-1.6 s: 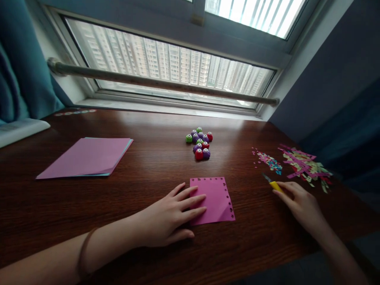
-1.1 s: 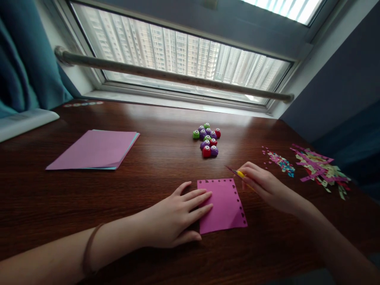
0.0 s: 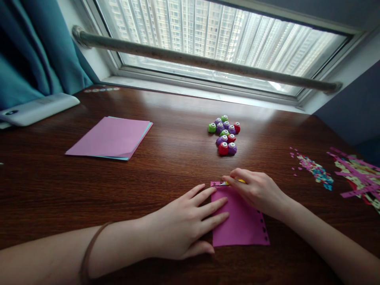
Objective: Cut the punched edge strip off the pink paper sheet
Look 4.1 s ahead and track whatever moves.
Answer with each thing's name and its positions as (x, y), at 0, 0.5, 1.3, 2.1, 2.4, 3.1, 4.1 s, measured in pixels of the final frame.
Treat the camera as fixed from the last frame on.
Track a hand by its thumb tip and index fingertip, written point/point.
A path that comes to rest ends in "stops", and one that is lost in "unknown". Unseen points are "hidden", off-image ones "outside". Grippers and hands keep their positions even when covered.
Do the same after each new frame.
bright pink paper sheet: (237, 217) (239, 218) (240, 218) (241, 216) (241, 216) (242, 217) (265, 240)
yellow craft knife: (237, 182) (240, 183) (246, 182) (266, 185) (268, 185) (273, 184) (260, 201)
right hand: (234, 185)/(225, 179) (233, 187)/(226, 181) (240, 187)/(231, 180) (269, 188)/(258, 181) (273, 189)/(262, 181) (281, 188)/(268, 180) (266, 207)/(259, 205)

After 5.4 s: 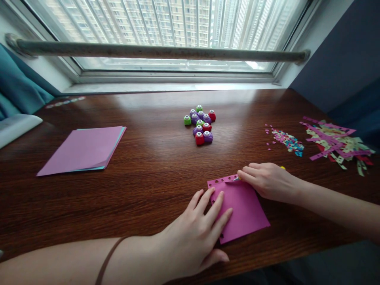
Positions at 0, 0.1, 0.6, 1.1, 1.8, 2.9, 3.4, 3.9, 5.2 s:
bright pink paper sheet: (239, 209) (239, 209) (239, 208) (238, 212) (207, 204) (212, 213) (213, 224) (214, 221) (221, 217)
yellow craft knife: (245, 177) (248, 176) (267, 171) (274, 162) (235, 163) (216, 154) (222, 151) (247, 174) (372, 141)
pink punched edge strip: hidden hidden hidden hidden (231, 192) (238, 202) (238, 195) (233, 183) (336, 135)
left hand: (231, 260)/(233, 212) (230, 259)/(233, 211) (229, 256)/(233, 211) (226, 249)/(230, 210) (218, 238)/(219, 212) (208, 239)/(220, 226) (206, 253)/(222, 239) (220, 252)/(228, 216) (217, 249)/(229, 210)
right hand: (248, 181)/(242, 180) (252, 179)/(246, 179) (272, 173)/(263, 173) (274, 168)/(269, 166) (224, 181)/(238, 169) (202, 173)/(219, 159) (210, 164)/(225, 159) (238, 184)/(242, 182) (349, 125)/(350, 129)

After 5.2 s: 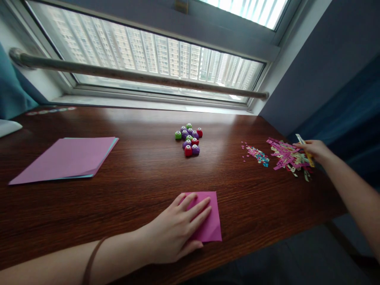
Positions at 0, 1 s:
bright pink paper sheet: (205, 216) (203, 198)
yellow craft knife: (308, 155) (270, 177)
right hand: (294, 144)/(295, 147) (270, 181)/(268, 174)

